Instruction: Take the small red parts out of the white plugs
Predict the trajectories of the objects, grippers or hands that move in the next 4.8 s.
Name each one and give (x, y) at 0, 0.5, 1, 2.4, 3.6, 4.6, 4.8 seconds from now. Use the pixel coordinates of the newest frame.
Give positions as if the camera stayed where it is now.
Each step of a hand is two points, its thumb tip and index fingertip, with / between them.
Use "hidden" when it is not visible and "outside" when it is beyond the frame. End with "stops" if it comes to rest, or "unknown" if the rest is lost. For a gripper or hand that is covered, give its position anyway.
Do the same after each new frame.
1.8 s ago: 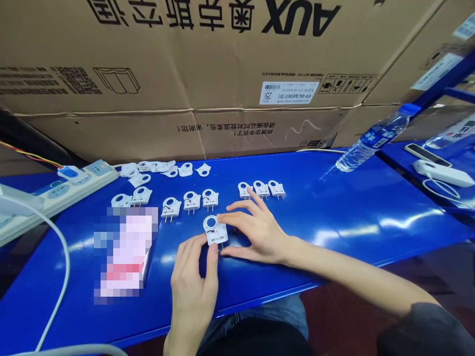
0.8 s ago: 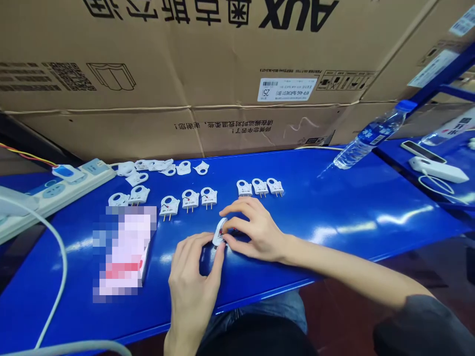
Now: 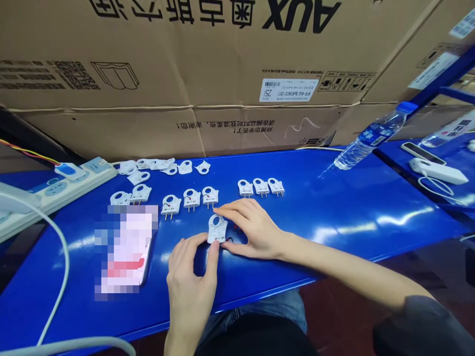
white plug with ring top: (217, 229) (215, 229) (230, 190) stops
white plug with ring top: (211, 196) (211, 196) (211, 196) (211, 205) (206, 227) (212, 228) (212, 228)
small red part: (208, 196) (208, 196) (208, 196) (209, 205) (203, 229) (227, 229) (226, 229)
right hand: (222, 243)/(214, 212) (225, 235)/(215, 216) (237, 198)/(232, 182) (221, 223)/(215, 219) (223, 245)/(213, 241) (231, 229)/(227, 228) (224, 239)/(218, 218)

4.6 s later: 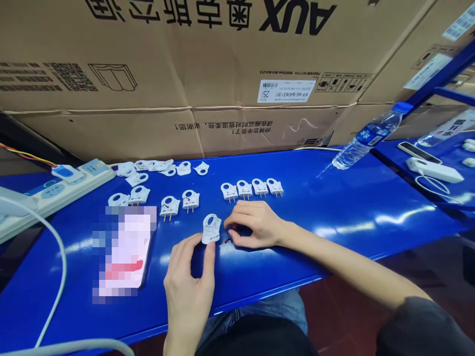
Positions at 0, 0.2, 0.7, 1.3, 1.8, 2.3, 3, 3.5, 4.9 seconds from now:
white plug with ring top: (212, 228) (212, 229) (215, 211) (211, 197) (210, 196) stops
white plug with ring top: (191, 200) (191, 200) (191, 200) (191, 200) (189, 200) (194, 216) (208, 235) (207, 232) (196, 198)
small red part: (189, 200) (189, 200) (189, 200) (189, 200) (187, 201) (191, 216) (210, 236) (217, 231) hidden
left hand: (211, 243)/(208, 237) (211, 245)/(209, 237) (213, 242)/(200, 229) (216, 242)/(202, 230) (213, 241)/(200, 230) (199, 239)/(183, 226) (212, 244)/(206, 238) (210, 241)/(205, 238) (204, 240)/(185, 229)
right hand: (231, 229)/(227, 229) (223, 239)/(217, 219) (221, 223)/(209, 194) (217, 202)/(204, 184) (196, 207)/(186, 188) (208, 224)/(199, 206) (216, 237)/(209, 236) (222, 230)/(217, 230) (200, 206)/(195, 191)

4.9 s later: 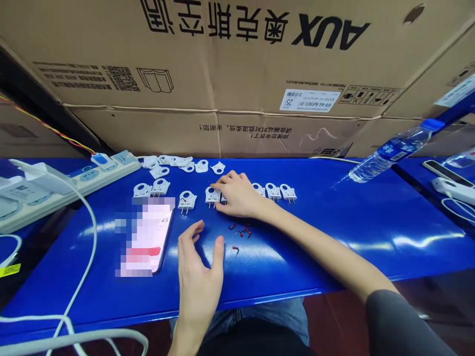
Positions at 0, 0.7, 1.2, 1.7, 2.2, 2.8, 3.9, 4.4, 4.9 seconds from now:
white plug with ring top: (187, 201) (186, 200) (192, 200) (218, 226) (218, 231) (221, 231) (206, 217) (188, 196) (189, 201)
small red part: (185, 201) (184, 200) (190, 200) (214, 227) (217, 233) (222, 232) hidden (222, 232) (222, 232)
left hand: (219, 234)/(202, 222) (219, 234)/(201, 223) (218, 234)/(200, 222) (220, 235)/(199, 220) (222, 238)/(204, 223) (224, 239)/(208, 225) (206, 237)/(188, 226) (209, 239)/(192, 224) (219, 249)/(208, 221)
right hand: (215, 203)/(211, 188) (193, 209)/(182, 189) (197, 208)/(184, 186) (225, 238)/(215, 213) (226, 235)/(214, 231) (225, 234)/(221, 234) (210, 230)/(200, 204) (189, 203)/(187, 187) (259, 255)/(264, 216)

